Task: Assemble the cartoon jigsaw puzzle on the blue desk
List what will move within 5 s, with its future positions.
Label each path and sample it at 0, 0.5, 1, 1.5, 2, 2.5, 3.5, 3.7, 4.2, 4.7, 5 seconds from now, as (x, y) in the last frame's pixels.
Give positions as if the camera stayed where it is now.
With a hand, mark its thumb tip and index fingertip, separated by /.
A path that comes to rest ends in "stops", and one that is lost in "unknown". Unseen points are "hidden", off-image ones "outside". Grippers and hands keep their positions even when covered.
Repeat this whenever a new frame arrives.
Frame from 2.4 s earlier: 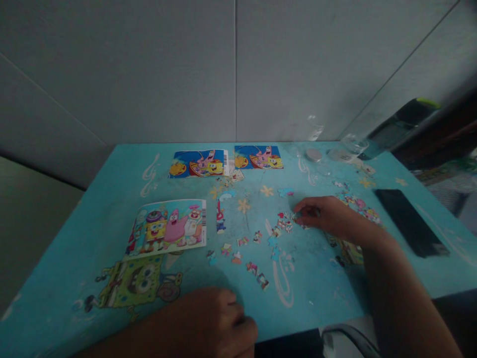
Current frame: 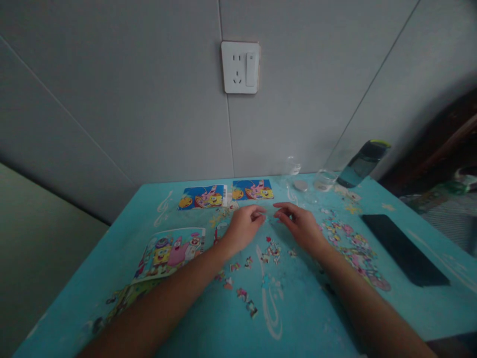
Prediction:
light blue puzzle piece: (271, 213) (272, 216) (273, 220) (273, 219) (271, 223) (270, 223) (267, 220) stops
right hand: (278, 215)/(273, 208) (288, 215)/(282, 213) (284, 220)/(278, 218) (284, 220)/(279, 219) (279, 225)/(273, 222) (277, 228)/(270, 224) (276, 226)/(268, 220) (277, 227)/(269, 219) (280, 224)/(273, 216) (287, 215)/(282, 211) (287, 216)/(281, 212)

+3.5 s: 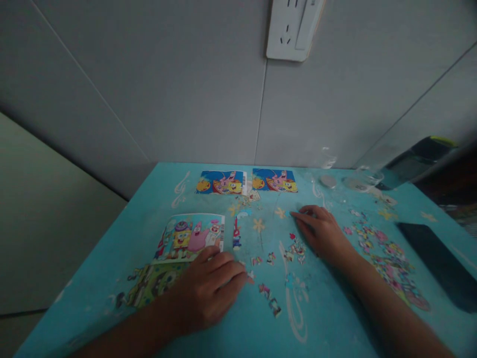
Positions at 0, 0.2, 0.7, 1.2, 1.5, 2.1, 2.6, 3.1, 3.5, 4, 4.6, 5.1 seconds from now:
left hand: (238, 283)/(247, 280) (238, 296)/(247, 297) (240, 305)/(241, 310) (243, 330)/(234, 335) (240, 337)/(232, 343) (240, 331)/(232, 338) (239, 339)/(235, 342) (224, 350)/outside outside outside (247, 357)/(219, 354) (241, 325)/(253, 324)
right hand: (300, 223)/(290, 214) (300, 223)/(291, 214) (305, 221)/(297, 211) (316, 213)/(309, 208) (316, 214)/(308, 208) (314, 218)/(305, 211) (316, 218)/(307, 211) (315, 217)/(306, 211) (314, 220)/(305, 212) (313, 220)/(306, 213) (318, 221)/(313, 215) unknown

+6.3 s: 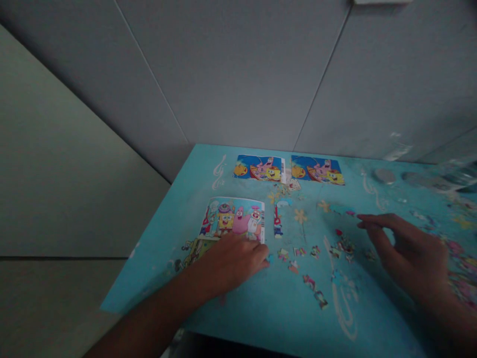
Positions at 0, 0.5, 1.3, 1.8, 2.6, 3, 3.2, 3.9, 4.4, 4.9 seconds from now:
light blue puzzle piece: (270, 259) (266, 260) (289, 261) (299, 264) (296, 204) (292, 204) (291, 204) (296, 192) (301, 196) (298, 201)
left hand: (263, 266)/(256, 260) (264, 266)/(261, 262) (288, 265)/(289, 261) (299, 275)/(301, 259) (282, 216)/(288, 215) (282, 218)/(290, 213) (283, 218)/(290, 212) (285, 215)/(292, 211) (287, 216)/(295, 209) (286, 216)/(296, 209)
right hand: (366, 228)/(359, 218) (362, 231)/(352, 223) (311, 266)/(297, 254) (305, 275)/(295, 272) (301, 203)/(302, 209) (298, 202)/(302, 208) (298, 202)/(303, 209) (303, 193)/(300, 193) (307, 198)/(303, 197) (306, 202)/(300, 202)

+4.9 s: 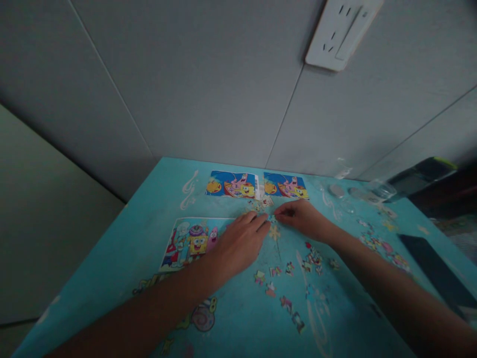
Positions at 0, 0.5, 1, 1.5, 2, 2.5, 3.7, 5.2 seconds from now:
left hand: (262, 234)/(271, 226) (261, 234)/(270, 225) (263, 235)/(270, 225) (261, 237)/(272, 225) (259, 234)/(272, 225) (250, 230)/(270, 226) (263, 232)/(270, 228) (266, 239)/(271, 227)
right hand: (279, 217)/(274, 218) (279, 217)/(274, 218) (276, 218)/(274, 217) (322, 222)/(315, 218) (334, 227)/(327, 221) (334, 230)/(325, 224) (332, 234)/(323, 227) (330, 235)/(320, 228)

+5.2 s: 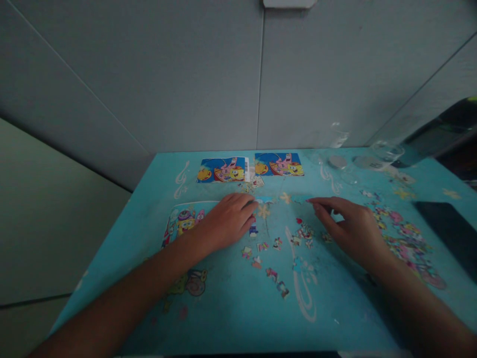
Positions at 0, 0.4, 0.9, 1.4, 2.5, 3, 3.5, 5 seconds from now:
light blue puzzle piece: (297, 264) (297, 264) (297, 264) (297, 264) (295, 263) (297, 266) (297, 251) (306, 209)
left hand: (255, 218)/(260, 207) (252, 216)/(260, 207) (247, 212)/(257, 207) (251, 207)/(255, 207) (249, 238)/(257, 231) (248, 238)/(256, 233) (250, 240)/(257, 236) (249, 242)/(257, 238)
right hand: (318, 209)/(310, 203) (317, 209)/(310, 203) (316, 208)/(310, 203) (316, 210)/(309, 204) (300, 270)/(294, 268) (304, 276)/(297, 271) (300, 253)/(294, 251) (310, 209)/(309, 210)

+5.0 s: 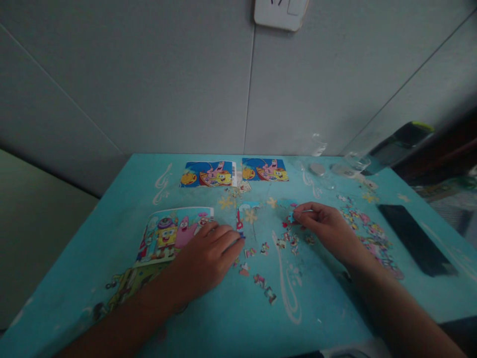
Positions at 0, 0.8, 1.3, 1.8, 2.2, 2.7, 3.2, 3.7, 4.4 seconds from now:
light blue puzzle piece: (291, 214) (297, 211) (288, 281) (284, 276) stops
left hand: (236, 249)/(244, 244) (236, 250)/(243, 245) (223, 239)/(232, 232) (230, 257)/(231, 256) (238, 293)/(248, 285) (245, 344)/(260, 329) (252, 346)/(265, 334) (251, 342)/(264, 328) (253, 344)/(263, 328)
right hand: (295, 213)/(293, 215) (301, 209)/(300, 211) (294, 280)/(286, 282) (287, 250)/(281, 250) (297, 217)/(294, 215) (312, 204)/(308, 201) (311, 206)/(306, 203) (309, 207)/(305, 203) (305, 210)/(302, 206)

